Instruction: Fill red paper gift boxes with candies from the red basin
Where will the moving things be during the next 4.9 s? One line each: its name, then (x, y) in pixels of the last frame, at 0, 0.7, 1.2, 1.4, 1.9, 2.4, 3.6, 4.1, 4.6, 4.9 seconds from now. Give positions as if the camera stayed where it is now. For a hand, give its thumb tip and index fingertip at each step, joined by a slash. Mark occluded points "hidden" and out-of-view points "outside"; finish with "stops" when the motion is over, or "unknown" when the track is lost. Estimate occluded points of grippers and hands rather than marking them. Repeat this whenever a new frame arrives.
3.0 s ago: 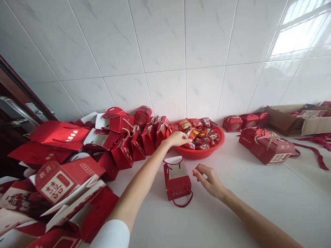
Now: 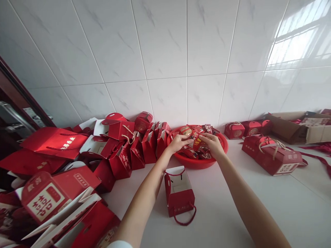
red and yellow candy packet: (198, 142) (205, 135) (205, 135) (205, 135) (205, 136) (205, 136) (205, 136) (204, 136) (194, 144) (198, 142)
left hand: (195, 141)/(193, 142) (186, 145)/(188, 143) (191, 151)/(193, 146) (191, 150)/(192, 150) (193, 151)/(193, 155) (191, 147)/(191, 151) (180, 130)/(182, 133) (180, 129)/(180, 135) (189, 133)/(188, 138) (192, 137)/(190, 140)
right hand: (198, 134)/(199, 136) (209, 131)/(211, 133) (210, 132)/(213, 133) (210, 133)/(213, 133) (210, 133)/(213, 134) (209, 132)/(213, 134) (209, 133)/(212, 133) (207, 133)/(210, 133) (189, 141)/(192, 144) (193, 137)/(199, 143)

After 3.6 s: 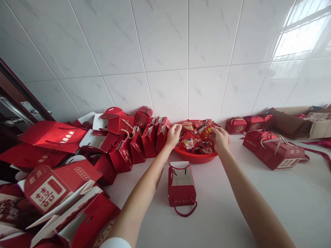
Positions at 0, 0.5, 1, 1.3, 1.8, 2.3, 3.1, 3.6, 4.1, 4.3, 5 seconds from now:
red and yellow candy packet: (205, 131) (204, 131) (195, 139) (198, 136) hidden hidden hidden hidden hidden hidden hidden
white and red double-happiness candy packet: hidden hidden hidden (186, 134) (188, 130) (190, 135) (190, 135) (197, 128) (205, 127) (205, 127) (210, 126)
left hand: (181, 125)/(182, 128) (180, 123)/(180, 130) (189, 128)/(188, 133) (192, 131)/(191, 135) (187, 126)/(188, 132) (194, 136)/(195, 133) (190, 130)/(192, 129) (185, 128)/(186, 131) (193, 141)/(189, 143) (196, 144)/(192, 140) (186, 129)/(184, 129)
right hand: (210, 128)/(213, 128) (208, 127)/(211, 127) (189, 136)/(192, 138) (194, 132)/(199, 138) (194, 136)/(191, 134) (193, 133)/(196, 133) (194, 136)/(195, 138) (199, 130)/(200, 131) (205, 130)/(208, 129) (204, 131)/(206, 128) (207, 129)/(209, 128)

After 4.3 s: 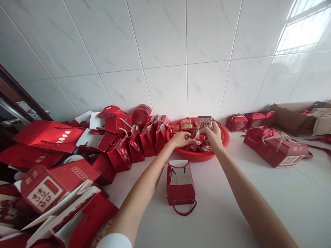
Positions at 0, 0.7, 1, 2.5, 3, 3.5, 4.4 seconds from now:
white and red double-happiness candy packet: (205, 125) (210, 123) (203, 126) (199, 128) (200, 127) (205, 126) (215, 124)
red candy packet with blue cartoon print: hidden (185, 130) (187, 129) (188, 129) (189, 135) (197, 129) hidden
left hand: (196, 142)/(192, 138) (186, 127)/(183, 127) (185, 126)/(184, 127) (187, 127)/(185, 124) (184, 125)/(185, 127) (183, 126)/(184, 125) (186, 143)/(186, 138)
right hand: (204, 129)/(206, 125) (207, 127)/(208, 125) (200, 126)/(200, 127) (195, 129)/(193, 130) (196, 128)/(195, 131) (205, 124)/(204, 125) (212, 126)/(213, 114)

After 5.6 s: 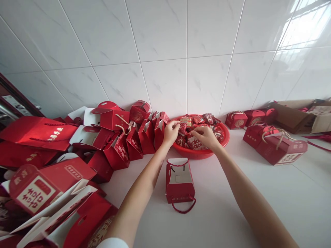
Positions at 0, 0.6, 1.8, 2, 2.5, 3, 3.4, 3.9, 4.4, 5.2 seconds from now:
red candy packet with blue cartoon print: (197, 131) (200, 131) (203, 125) (203, 124) (202, 124) (191, 135) (195, 129) (196, 128) (197, 124) (201, 120)
left hand: (178, 125)/(181, 123) (181, 130)/(188, 127) (186, 135)/(188, 133) (184, 130)/(187, 126) (184, 130)/(185, 121) (184, 124)/(187, 129) (187, 128)/(185, 128) (185, 128)/(184, 128) (186, 128)/(185, 123) (182, 124)/(182, 124)
right hand: (192, 131)/(193, 137) (200, 135)/(198, 128) (203, 123)/(201, 125) (204, 120)/(201, 123) (206, 120)/(204, 122) (187, 134)/(183, 135) (190, 129)/(188, 126) (191, 130)/(189, 125) (194, 129)/(194, 121) (202, 125)/(204, 118)

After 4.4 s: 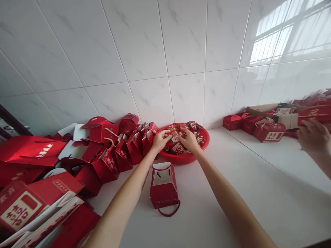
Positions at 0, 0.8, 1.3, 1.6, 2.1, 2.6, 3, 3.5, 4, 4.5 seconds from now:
red candy packet with blue cartoon print: (180, 132) (183, 128) (190, 127) (191, 127) (191, 128) (190, 129) (191, 129) (191, 129) (176, 133) (174, 135)
left hand: (172, 135)/(171, 132) (167, 132)/(168, 132) (165, 136)/(167, 135) (166, 138)/(168, 135) (165, 138)/(168, 134) (169, 136)/(171, 138) (179, 143)/(173, 146) (169, 135)/(169, 131) (177, 139)/(175, 140) (172, 134)/(172, 135)
right hand: (178, 136)/(178, 129) (183, 132)/(186, 126) (187, 131)/(192, 129) (188, 131)/(191, 129) unknown

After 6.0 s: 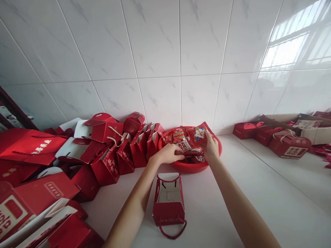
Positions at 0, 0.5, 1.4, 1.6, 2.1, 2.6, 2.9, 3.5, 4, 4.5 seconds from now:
left hand: (184, 156)/(185, 154) (180, 157)/(183, 153) (180, 161)/(183, 156) (179, 161)/(183, 157) (182, 162)/(185, 157) (177, 160)/(183, 155) (182, 163)/(184, 157) (180, 161)/(185, 157) stops
right hand: (204, 129)/(204, 134) (203, 130)/(204, 134) (199, 134)/(203, 136) stops

